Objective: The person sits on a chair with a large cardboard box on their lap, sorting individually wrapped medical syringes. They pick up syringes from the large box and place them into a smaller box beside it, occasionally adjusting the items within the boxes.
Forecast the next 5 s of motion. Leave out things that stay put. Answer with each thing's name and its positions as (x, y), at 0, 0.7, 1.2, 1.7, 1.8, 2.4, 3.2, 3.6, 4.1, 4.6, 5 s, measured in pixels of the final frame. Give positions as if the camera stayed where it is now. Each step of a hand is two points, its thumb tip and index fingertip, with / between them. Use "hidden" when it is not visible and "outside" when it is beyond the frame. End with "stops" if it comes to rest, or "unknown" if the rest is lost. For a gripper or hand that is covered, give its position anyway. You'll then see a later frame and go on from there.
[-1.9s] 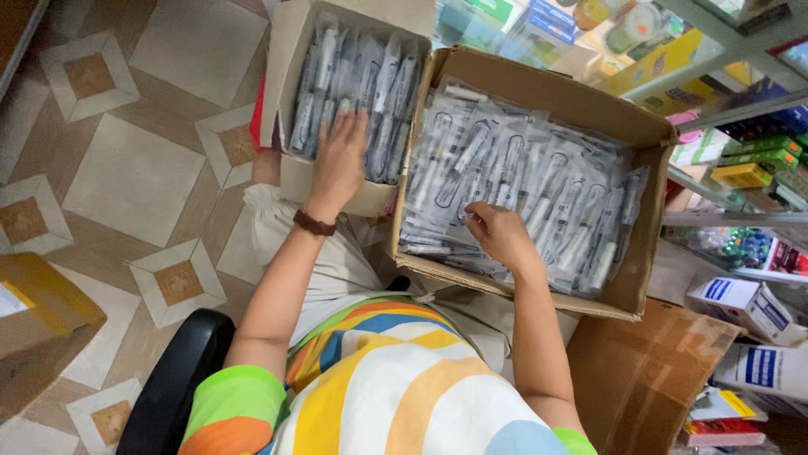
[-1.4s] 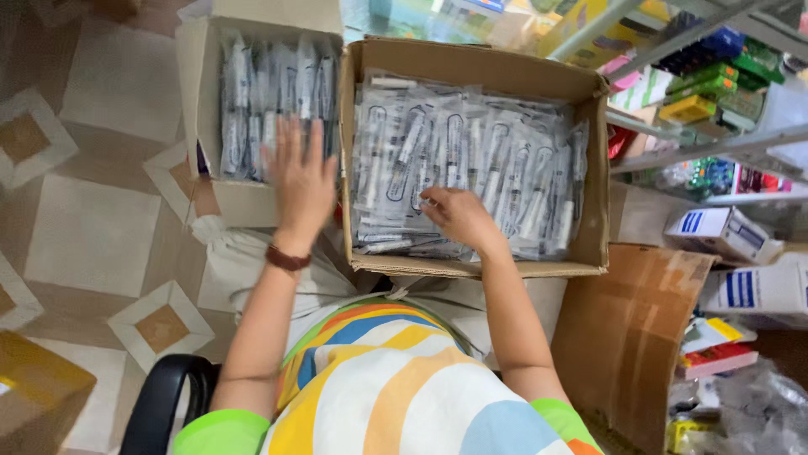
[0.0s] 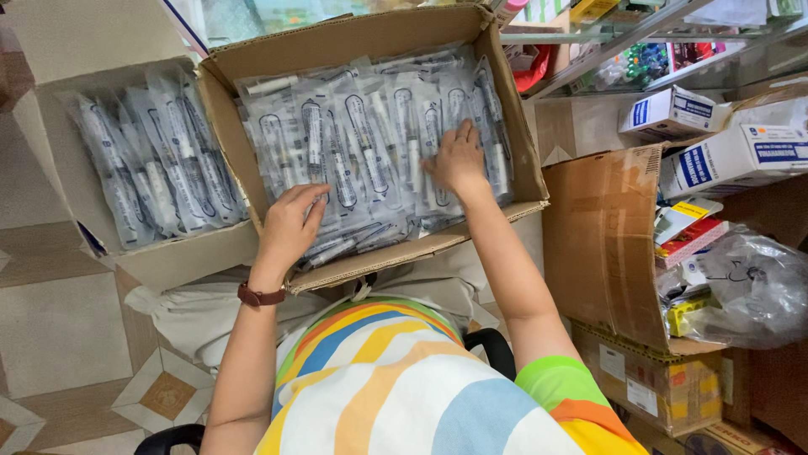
wrapped syringe with white plunger: (460, 136) (364, 182) (304, 206) (118, 205) (145, 212) (173, 174) (154, 149) (157, 151) (159, 146) (152, 146) (152, 146)
left hand: (323, 201)/(327, 188) (326, 212)/(323, 182) (325, 217)/(280, 176) (137, 206)/(140, 198) (159, 211)/(159, 211) (187, 173)/(181, 184) (181, 195)/(160, 164) (188, 194)/(163, 169) (217, 177)/(175, 150) (314, 199)/(319, 180) (319, 200)/(325, 188)
right hand: (424, 163)/(455, 133) (371, 191)/(362, 180) (336, 221)/(337, 195) (326, 225)/(320, 220) (324, 226)/(317, 221) (321, 226)/(315, 221) (320, 225)/(314, 219) (321, 225)/(314, 219) (321, 223)/(314, 216) (391, 188)/(387, 163) (449, 170)/(471, 141)

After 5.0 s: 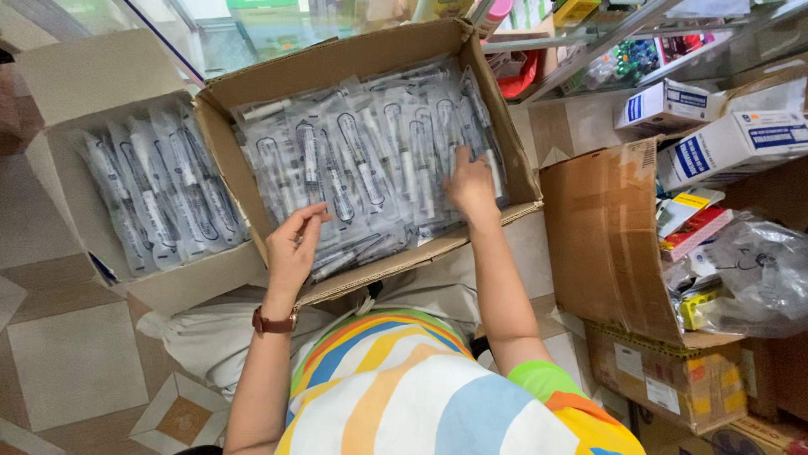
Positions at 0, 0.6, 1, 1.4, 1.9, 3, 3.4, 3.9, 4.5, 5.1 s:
syringe in clear wrapper: (452, 149) (444, 149) (378, 160) (300, 180) (319, 194) (29, 234) (90, 217) (87, 209) (116, 200) (131, 196)
syringe in clear wrapper: hidden (451, 138) (399, 140) (377, 161) stops
left hand: (316, 218)/(322, 206) (323, 215)/(327, 202) (351, 220)/(355, 202) (344, 219)/(348, 202) (342, 225)/(347, 207) (57, 198)/(45, 182) (103, 201)/(121, 199) (121, 217)/(109, 199) (148, 213)/(147, 207) (74, 205)/(92, 179)
right hand: (445, 180)/(463, 151) (450, 173)/(463, 132) (406, 202)/(413, 158) (359, 236)/(361, 203) (353, 228)/(362, 238) (338, 247)/(339, 252) (338, 246)/(340, 252) (340, 248)/(340, 250) (336, 249)/(338, 249) (334, 252)/(335, 252)

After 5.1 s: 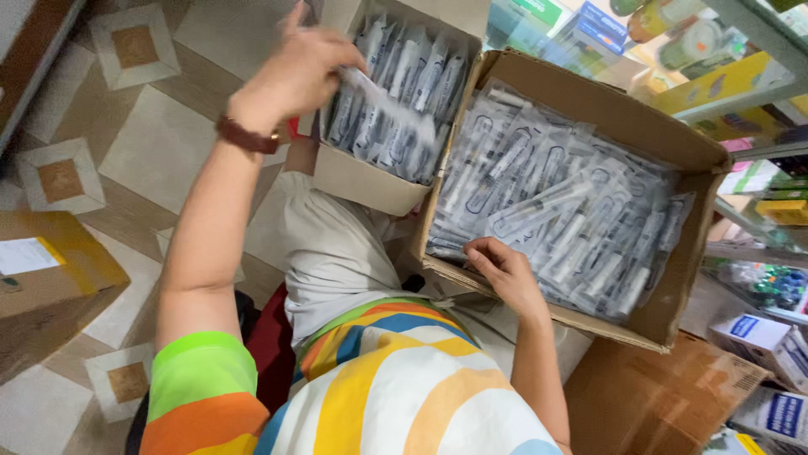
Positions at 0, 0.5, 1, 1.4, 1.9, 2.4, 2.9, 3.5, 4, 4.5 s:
syringe in clear wrapper: (385, 104) (346, 83) (343, 77) (347, 68) (347, 72) (344, 73) (346, 75) (344, 66) stops
left hand: (333, 79)/(362, 69) (348, 78)/(354, 47) (339, 97)/(335, 91) (347, 65)/(349, 57) (354, 91)/(351, 80) (349, 106)/(347, 85) (351, 102)/(344, 85) (468, 211)/(478, 203) (467, 215)/(475, 206) (464, 218)/(471, 210)
right hand: (471, 253)/(467, 251) (472, 251)/(469, 249) (469, 252)/(467, 249) (470, 252)/(469, 249) (471, 251)/(470, 249) (473, 252)/(471, 250) (474, 253)/(472, 250) (579, 236)/(579, 233) (599, 231)/(602, 222) (556, 213)/(540, 187)

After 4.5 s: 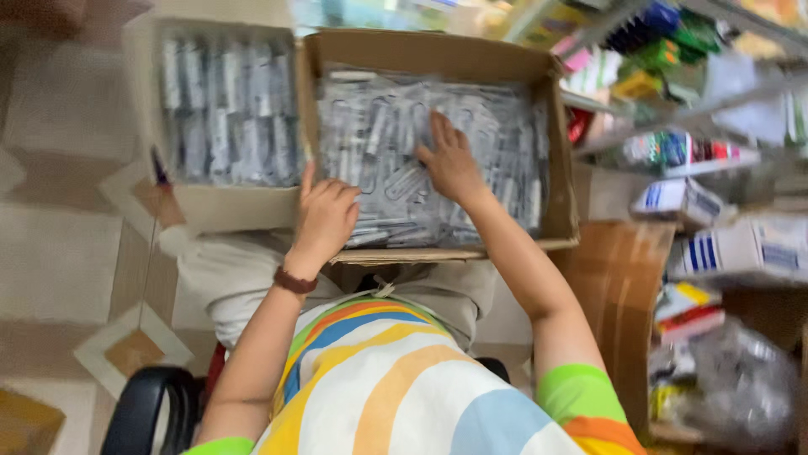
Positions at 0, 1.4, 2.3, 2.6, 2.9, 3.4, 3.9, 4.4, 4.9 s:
syringe in clear wrapper: (422, 164) (108, 100) (184, 119) (193, 113) hidden hidden hidden hidden hidden
syringe in clear wrapper: hidden (530, 137) (530, 137) (530, 137) (530, 137) (530, 137) (532, 126) (530, 126) (514, 119)
left hand: (356, 203)/(359, 194) (140, 121)/(112, 103) (189, 154)/(164, 123) (187, 133)/(169, 104) (174, 106)/(167, 85) (356, 168)/(359, 149) (370, 184)/(374, 168) (370, 186)/(370, 169) (379, 183)/(375, 162)
right hand: (441, 163)/(418, 147) (354, 206)/(354, 195) (350, 211)/(347, 201) (352, 213)/(348, 202) (353, 213)/(348, 202) (385, 205)/(379, 186) (510, 168)/(530, 158) (521, 139)/(536, 131) (468, 175)/(481, 142)

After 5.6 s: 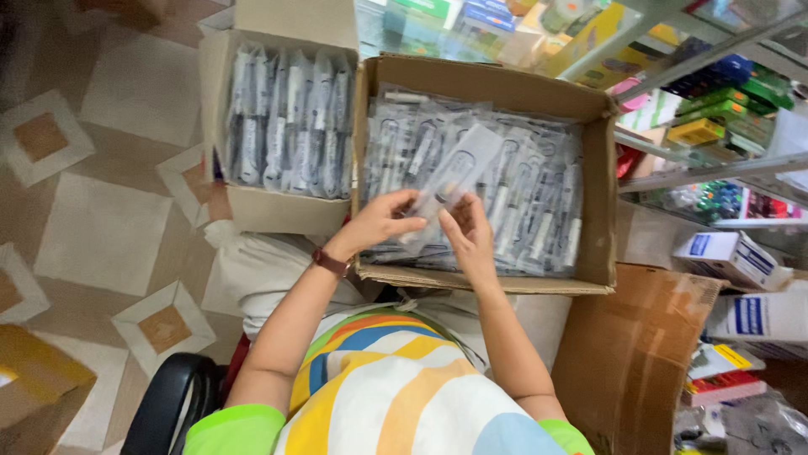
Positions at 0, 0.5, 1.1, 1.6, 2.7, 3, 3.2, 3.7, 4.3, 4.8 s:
syringe in clear wrapper: (451, 183) (448, 207) (438, 185) (280, 110) (359, 147) (354, 151) (354, 147) (341, 134) (351, 122) (353, 120)
left hand: (424, 225)/(430, 203) (422, 244)/(430, 224) (425, 229)/(432, 208) (316, 158)/(316, 134) (350, 115)/(368, 101) (378, 166)/(356, 108) (363, 160)/(349, 102) (346, 150)/(344, 123) (352, 130)/(358, 96) (352, 143)/(357, 97)
right hand: (443, 214)/(453, 197) (441, 219)/(437, 204) (460, 210)/(449, 202) (436, 217)/(432, 208) (427, 220)/(427, 211) (420, 223)/(421, 214) stops

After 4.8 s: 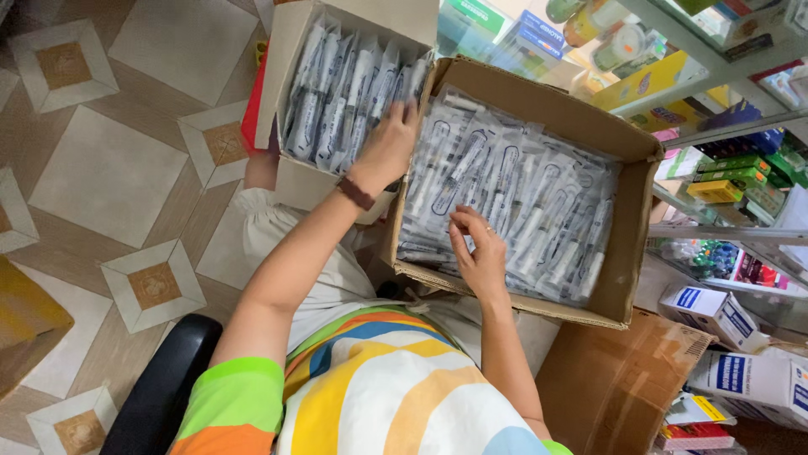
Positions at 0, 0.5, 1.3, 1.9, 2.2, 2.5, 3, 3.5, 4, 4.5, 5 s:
syringe in clear wrapper: hidden (580, 238) (580, 238) (576, 220) (569, 223) (576, 217) (460, 228) (440, 228) (269, 45) (342, 126) (286, 59)
left hand: (397, 136)/(413, 91) (390, 136)/(400, 101) (456, 197)/(469, 186) (451, 217)/(461, 204) (454, 215)/(465, 202) (458, 217)/(475, 193) (449, 238)/(468, 229) (452, 240)/(467, 237) (299, 83)/(272, 33) (356, 133)/(352, 93) (314, 73)/(318, 57)
right hand: (452, 225)/(454, 216) (452, 229)/(453, 216) (537, 233)/(547, 227) (513, 235)/(545, 226) (530, 240)/(552, 217) (527, 231)/(545, 208) (466, 242)/(470, 210) (475, 246)/(483, 213) (461, 245)/(456, 228) stops

